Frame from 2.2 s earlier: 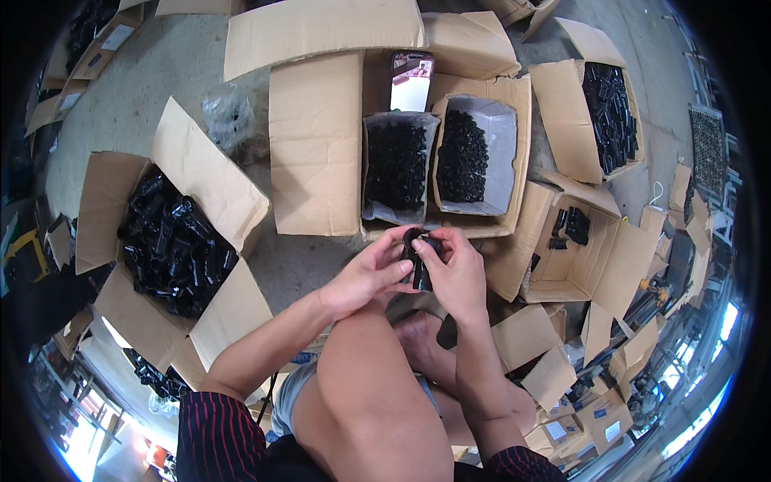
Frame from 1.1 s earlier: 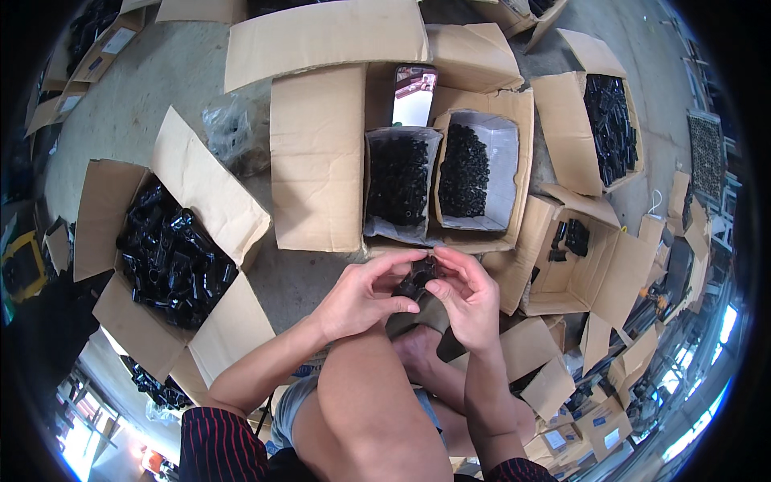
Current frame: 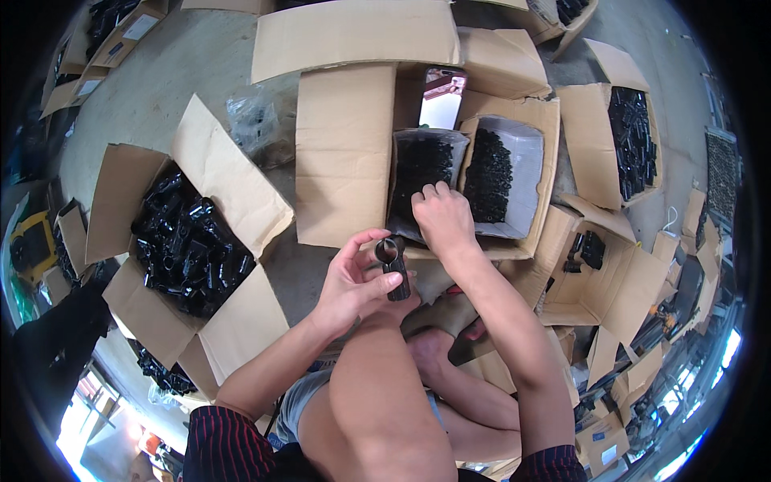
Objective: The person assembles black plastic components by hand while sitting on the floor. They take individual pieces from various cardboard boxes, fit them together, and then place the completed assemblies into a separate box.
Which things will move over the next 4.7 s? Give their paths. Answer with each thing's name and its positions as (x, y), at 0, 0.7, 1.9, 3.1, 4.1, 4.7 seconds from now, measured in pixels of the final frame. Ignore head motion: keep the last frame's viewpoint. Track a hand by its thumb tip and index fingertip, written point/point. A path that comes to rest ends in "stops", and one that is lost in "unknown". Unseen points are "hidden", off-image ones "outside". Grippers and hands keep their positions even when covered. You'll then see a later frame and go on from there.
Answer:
black two-piece pipe clamp: (393, 265) (397, 251) (419, 266) (424, 242) (409, 229) (418, 232)
black bolt: hidden (424, 253) (442, 271) hidden hidden hidden
small black nut: hidden hidden hidden hidden (468, 197) (431, 242)
left hand: (399, 279)/(386, 233) (402, 275)/(383, 217) (419, 296)/(413, 250) (411, 260)/(416, 237) (409, 252)/(402, 233) (421, 261)/(408, 231)
right hand: (425, 210)/(424, 204) (433, 258)/(439, 243) (450, 275)/(454, 270) (432, 247)/(431, 233) (470, 201)/(474, 198) (433, 247)/(439, 238)

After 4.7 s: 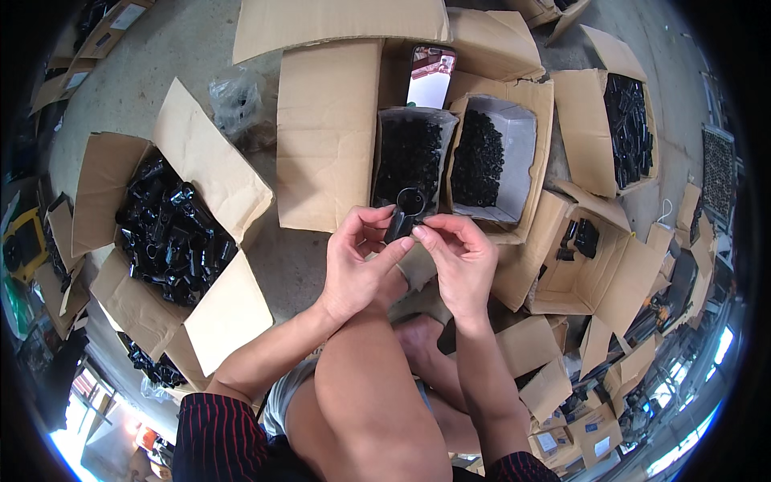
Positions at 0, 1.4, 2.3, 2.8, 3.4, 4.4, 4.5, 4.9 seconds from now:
black two-piece pipe clamp: (405, 214) (411, 216) (395, 212) (405, 216) (434, 237) hidden hidden hidden
left hand: (408, 244)/(394, 213) (413, 245)/(397, 215) (392, 245)/(381, 218) (399, 261)/(386, 222) (428, 279)/(416, 236) (166, 279)/(153, 274) (170, 281)/(157, 278) (175, 260)/(152, 251)
right hand: (420, 230)/(427, 220) (424, 234)/(429, 220) (420, 230)/(419, 237) (415, 240)/(426, 243) (442, 257)/(453, 263) (511, 272)/(534, 258) (517, 273)/(541, 257) (532, 268)/(533, 262)

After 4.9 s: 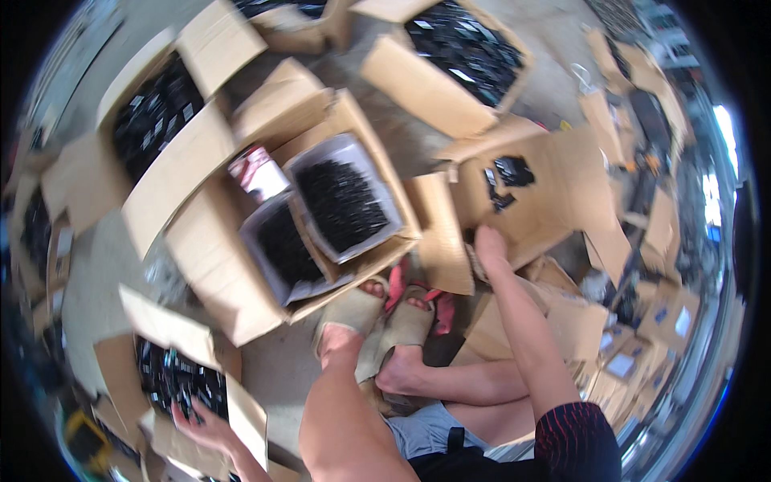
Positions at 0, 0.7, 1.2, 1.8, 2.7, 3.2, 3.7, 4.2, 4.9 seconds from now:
black two-piece pipe clamp: (441, 258) (288, 341) (280, 380) (296, 379) (294, 369) (252, 340) (235, 349) (232, 352) (238, 347)
left hand: (191, 402)/(173, 403) (331, 304)/(307, 261) (289, 321)/(270, 298) (319, 311)/(303, 285) (329, 300)/(315, 279) (314, 308)/(296, 281) (300, 317)/(284, 292) (302, 314)/(287, 290) (289, 313)/(273, 292)
right hand: (482, 237)/(481, 231) (349, 275)/(345, 266) (320, 320)/(317, 302) (329, 319)/(329, 308) (340, 304)/(337, 293) (329, 303)/(324, 291) (309, 321)/(309, 303) (308, 317)/(306, 302) (299, 334)/(299, 305)

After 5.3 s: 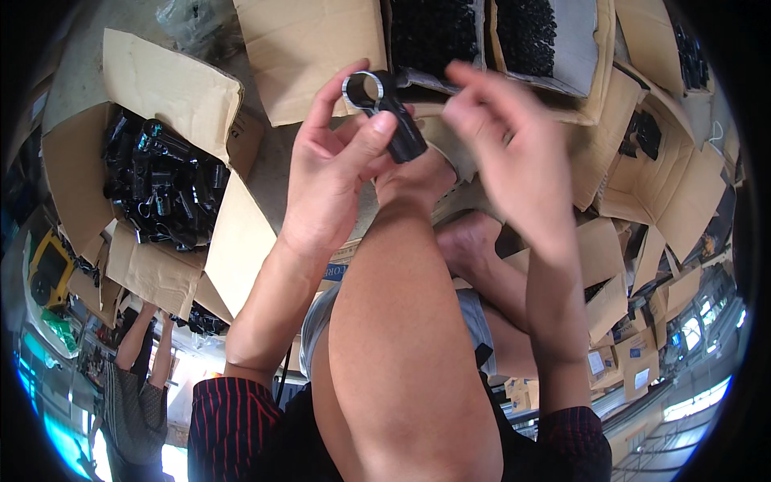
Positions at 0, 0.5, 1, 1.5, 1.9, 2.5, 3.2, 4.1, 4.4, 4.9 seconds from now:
black two-piece pipe clamp: (388, 113) (382, 107) (376, 94) (407, 103) (410, 105) (434, 95) (400, 78) (415, 82) (419, 83) (424, 85)
black bolt: hidden hidden (421, 7) (434, 83) (440, 93) hidden hidden hidden hidden hidden
small black nut: hidden hidden hidden hidden hidden hidden hidden (437, 79) (441, 89) (444, 94)
left hand: (386, 116)/(361, 69) (393, 129)/(358, 63) (388, 114)/(351, 53) (427, 141)/(372, 52) (435, 143)/(377, 48) (433, 135)/(409, 68) (397, 100)/(410, 88) (435, 119)/(414, 96) (435, 120)/(408, 94) (438, 124)/(407, 93)
right hand: (446, 111)/(455, 74) outside (426, 26)/(427, 1) (446, 97)/(450, 78) (449, 107)/(451, 91) (435, 113)/(434, 98) (522, 44)/(521, 37) (439, 93)/(448, 87) (445, 97)/(451, 81) (453, 104)/(456, 91)

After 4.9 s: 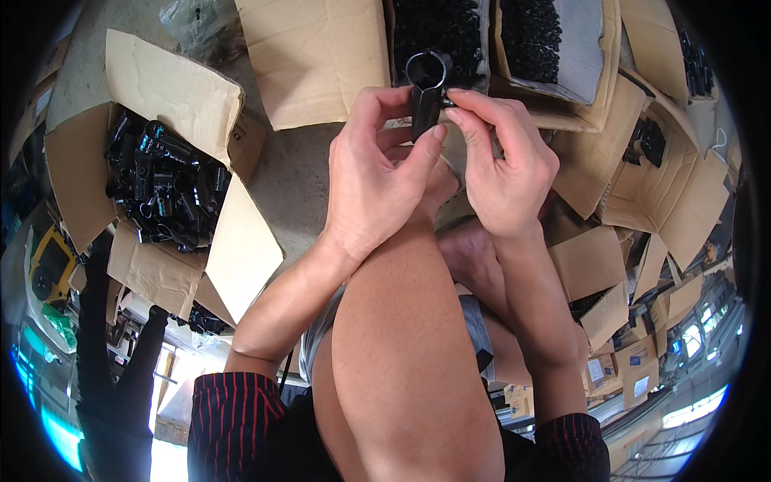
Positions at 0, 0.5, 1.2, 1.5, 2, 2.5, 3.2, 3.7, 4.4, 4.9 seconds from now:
black two-piece pipe clamp: (426, 92) (437, 93) (437, 100) (425, 107) (433, 107) (235, 124) hidden hidden hidden hidden
black two-piece pipe clamp: (631, 157) (631, 157) (631, 157) (631, 157) (631, 157) hidden hidden (637, 170) (468, 121) (457, 124)
left hand: (441, 131)/(410, 99) (440, 131)/(419, 94) (436, 136)/(417, 99) (429, 140)/(413, 103) (433, 144)/(420, 113) (254, 155)/(246, 133) (318, 186)/(297, 158) (559, 156)/(544, 113) (422, 74)/(460, 65) (441, 100)/(450, 68)
right hand: (456, 111)/(459, 98) (469, 113)/(470, 102) (450, 113)/(462, 107) (443, 115)/(448, 127) (449, 130)/(456, 139) (645, 146)/(633, 152) (625, 141)/(621, 142) (643, 179)/(646, 171) (489, 128)/(499, 112) (483, 166)/(488, 130)

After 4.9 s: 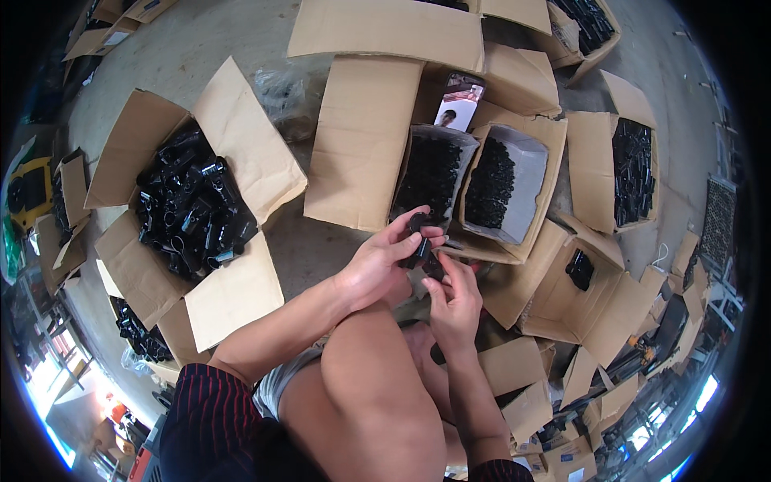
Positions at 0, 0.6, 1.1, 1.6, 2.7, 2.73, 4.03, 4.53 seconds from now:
black two-piece pipe clamp: (422, 248) (421, 251) (418, 247) (417, 246) (380, 228) (379, 228) (396, 239) (402, 239)
left hand: (418, 231)/(428, 211) (425, 254)/(419, 215) (422, 250)/(415, 212) (421, 249)/(416, 212) (386, 237)/(371, 198) (384, 236)/(369, 198) (399, 253)/(391, 202) (404, 262)/(402, 213)
right hand: (433, 278)/(441, 255) (430, 267)/(433, 244) (428, 263)/(432, 243) (425, 263)/(428, 242) (419, 239)/(424, 221) (427, 229)/(431, 214) (423, 243)/(426, 232) (411, 254)/(414, 244)

